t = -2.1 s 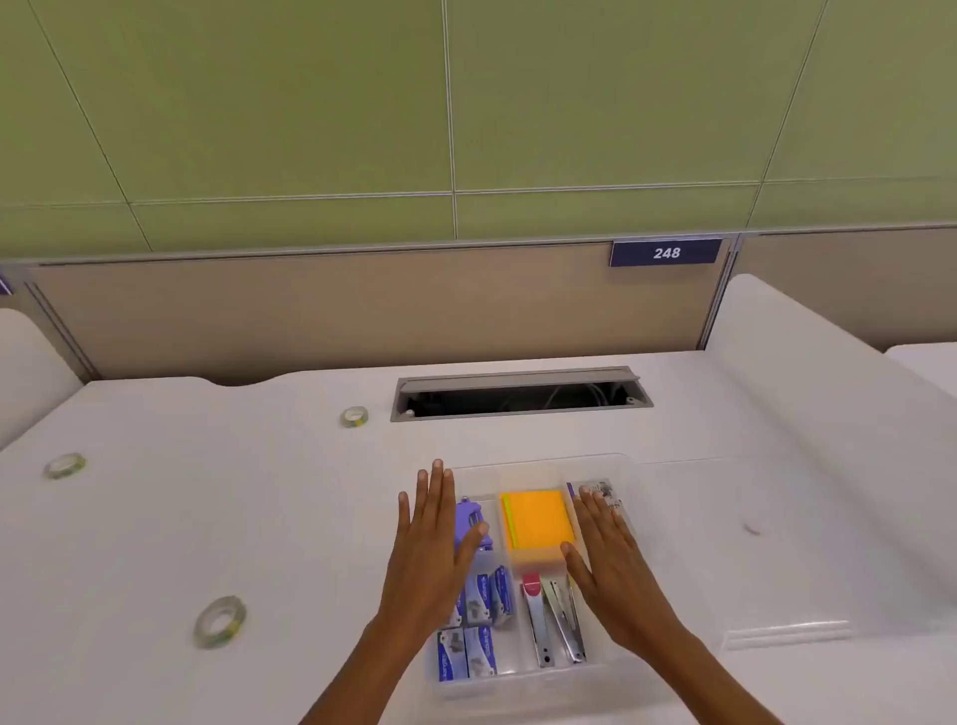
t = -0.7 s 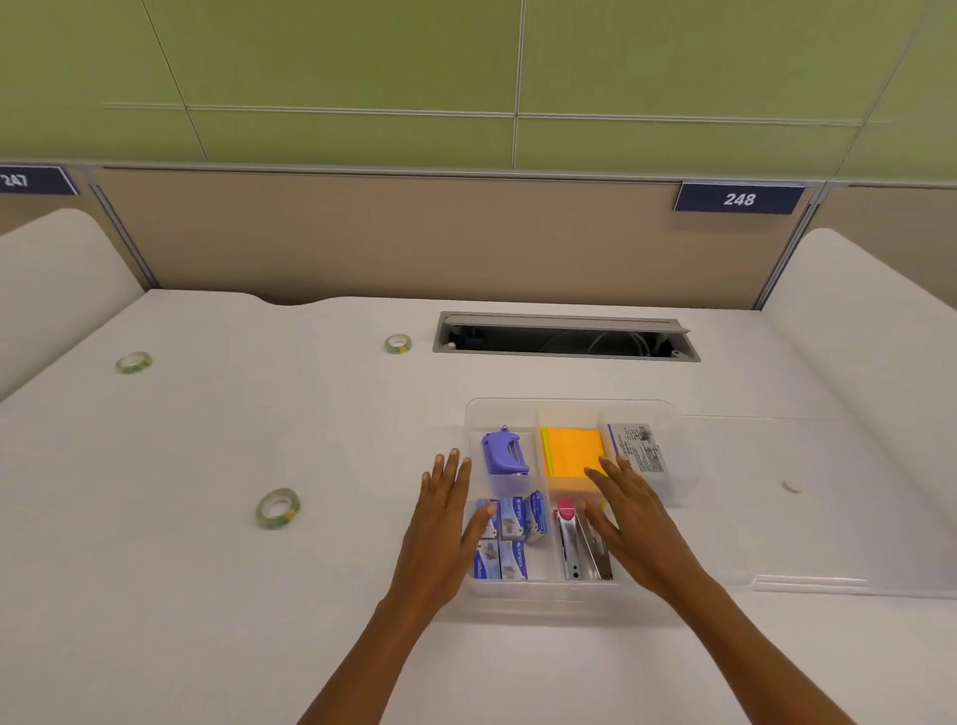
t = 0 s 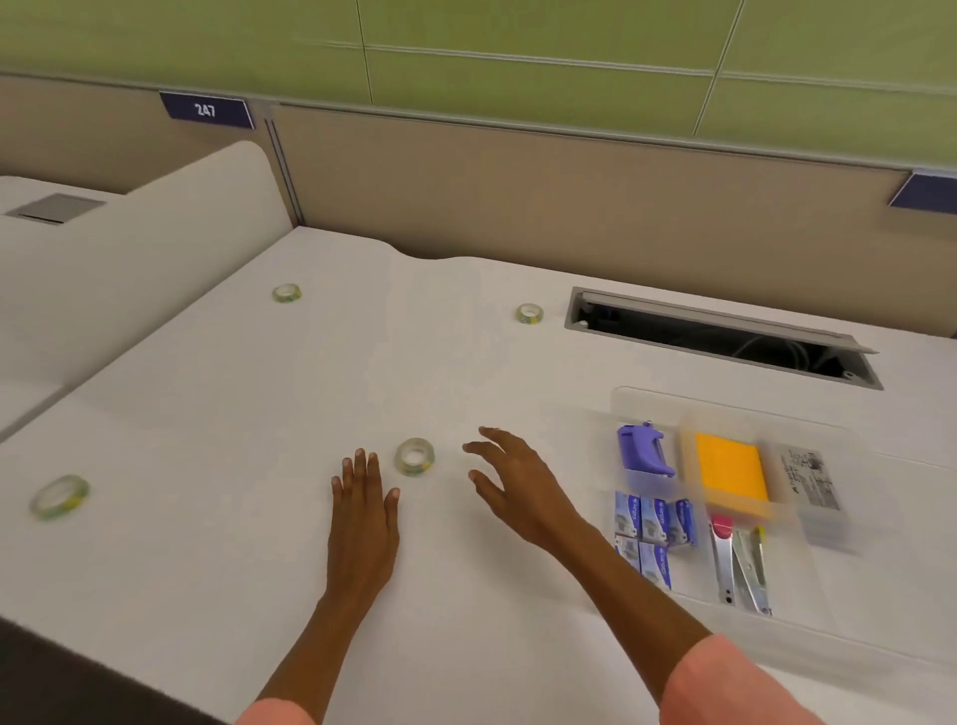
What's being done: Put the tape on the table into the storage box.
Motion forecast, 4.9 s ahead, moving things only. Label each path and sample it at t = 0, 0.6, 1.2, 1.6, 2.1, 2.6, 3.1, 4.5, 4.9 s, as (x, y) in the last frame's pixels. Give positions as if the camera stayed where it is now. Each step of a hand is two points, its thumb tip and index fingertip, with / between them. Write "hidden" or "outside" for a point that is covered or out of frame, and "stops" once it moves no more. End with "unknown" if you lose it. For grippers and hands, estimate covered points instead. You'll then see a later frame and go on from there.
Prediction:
roll of clear tape: (414, 456) (414, 456) (466, 486) (543, 460) (823, 499) (847, 544) (824, 559) hidden hidden
left hand: (392, 488)/(368, 454) (395, 493)/(375, 458) (406, 493)/(390, 454) (511, 459)/(494, 415) (661, 492)/(638, 443) (654, 493)/(625, 441) (653, 494)/(624, 441) (555, 431)/(531, 398) (527, 416)/(505, 394)
right hand: (472, 471)/(462, 442) (441, 488)/(439, 462) (467, 498)/(477, 474) (543, 473)/(559, 442) (807, 510)/(837, 488) (811, 558)/(848, 530) (807, 567)/(823, 544) (702, 437)/(691, 415) (589, 360)/(581, 347)

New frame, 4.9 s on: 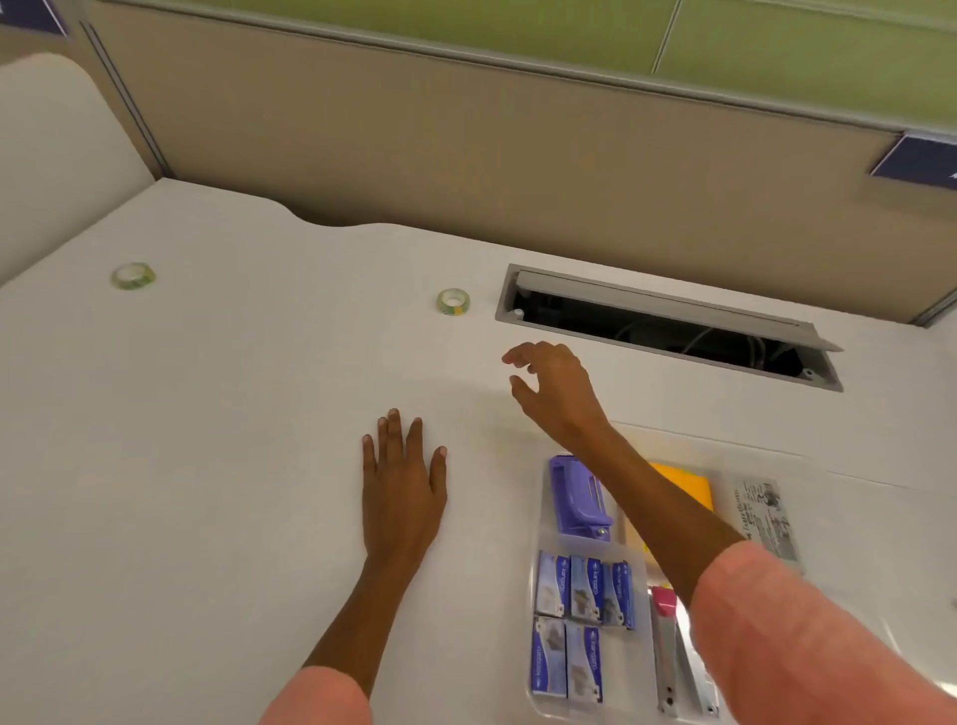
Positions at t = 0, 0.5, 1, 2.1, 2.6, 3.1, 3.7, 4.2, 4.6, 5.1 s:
roll of clear tape: (453, 300) (453, 300) (466, 346) (829, 622) (780, 695) stops
left hand: (438, 450)/(413, 419) (441, 447)/(413, 414) (441, 448)/(413, 416) (621, 581)/(586, 508) (615, 582)/(580, 514) (613, 579)/(581, 515) (614, 579)/(581, 516) (593, 568)/(565, 504) (338, 516)/(316, 464) (109, 452)/(91, 420)
right hand: (515, 378)/(507, 359) (462, 322)/(458, 298) (465, 358)/(474, 344) (829, 662)/(854, 657) outside/(798, 717) (810, 711)/(791, 701) (830, 685)/(806, 682) (729, 614)/(717, 574) (425, 531)/(408, 498) (183, 427)/(174, 406)

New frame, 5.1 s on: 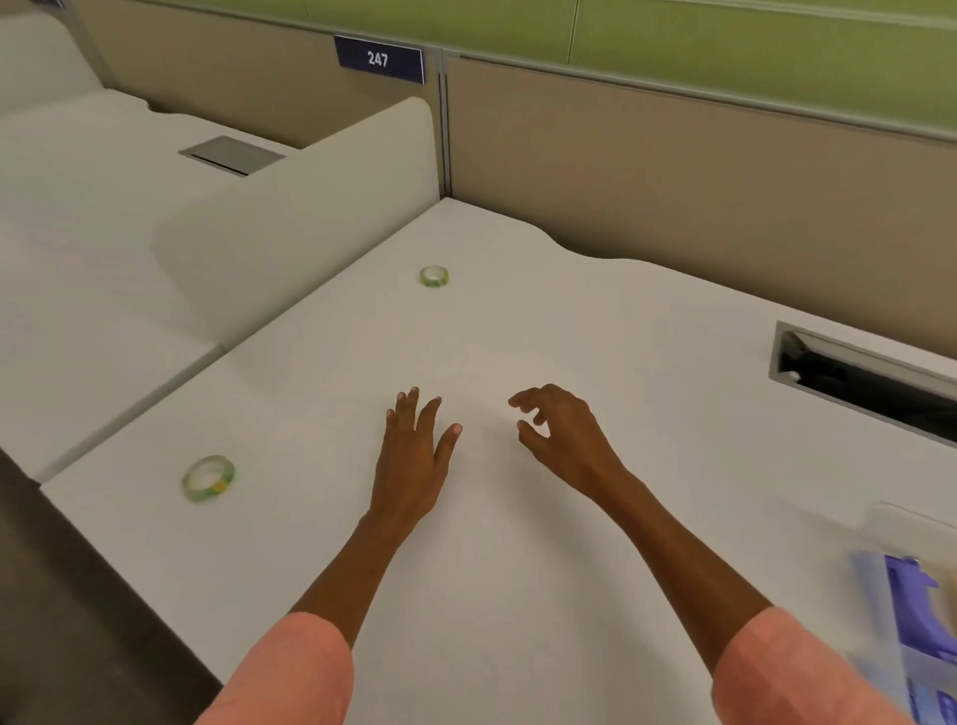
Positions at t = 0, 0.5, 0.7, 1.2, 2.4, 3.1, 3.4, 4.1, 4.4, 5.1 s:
roll of clear tape: (434, 275) (434, 275) (434, 275) (438, 292) (688, 448) outside outside outside outside hidden
left hand: (451, 425)/(432, 394) (425, 389)/(407, 365) (430, 388)/(406, 362) (435, 387)/(408, 362) (633, 477)/(604, 430) outside outside/(949, 638) outside/(953, 640) outside/(942, 639) outside
right hand: (518, 420)/(509, 400) (456, 320)/(461, 298) (437, 301)/(445, 278) (435, 301)/(445, 292) (691, 478)/(714, 432) outside outside outside outside outside

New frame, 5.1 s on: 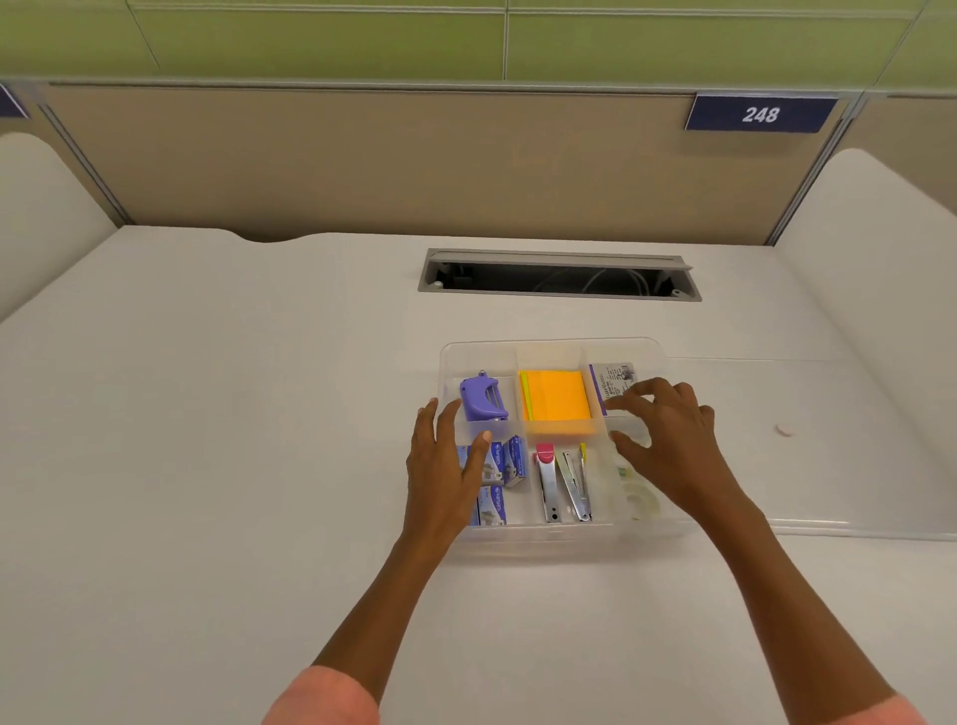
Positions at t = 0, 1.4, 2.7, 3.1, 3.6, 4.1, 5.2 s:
roll of clear tape: outside outside (159, 409) (435, 384) (675, 461) (672, 499) (666, 504)
left hand: (484, 433)/(456, 398) (10, 548)/outside (161, 490)/(139, 459) (402, 433)/(387, 389) (606, 460)/(614, 441) (657, 473)/(649, 474) (648, 476)/(641, 474)
right hand: (614, 433)/(608, 399) outside (159, 427)/(168, 383) (435, 408)/(448, 356) (662, 480)/(678, 439) (659, 506)/(675, 477) (669, 477)/(647, 471)

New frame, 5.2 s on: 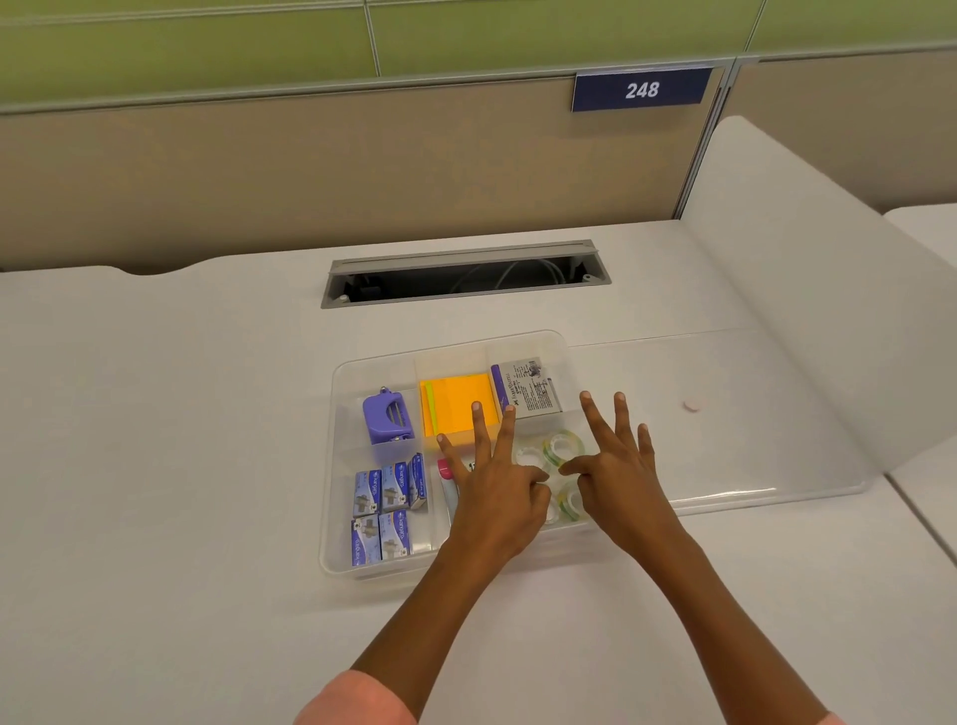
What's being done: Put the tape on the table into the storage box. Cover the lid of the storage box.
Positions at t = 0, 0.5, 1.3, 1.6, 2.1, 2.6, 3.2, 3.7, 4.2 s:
transparent box lid with red dot: (692, 413) (692, 413) (696, 408) (703, 394) (661, 286) (479, 322) (477, 402) (484, 422) (485, 427)
left hand: (550, 476)/(548, 473) (531, 463)/(538, 455) (482, 507)/(474, 442) (479, 509)/(471, 439) (473, 472)/(455, 423) (302, 387)/(315, 380) (320, 496)/(316, 482) (325, 524)/(329, 514) (324, 527)/(319, 512)
right hand: (576, 472)/(556, 469) (636, 466)/(641, 449) (616, 530)/(625, 513) (643, 477)/(647, 467) (779, 293)/(790, 299) (615, 384)/(617, 376) (608, 466)/(613, 459) (610, 516)/(612, 501) (614, 520)/(620, 500)

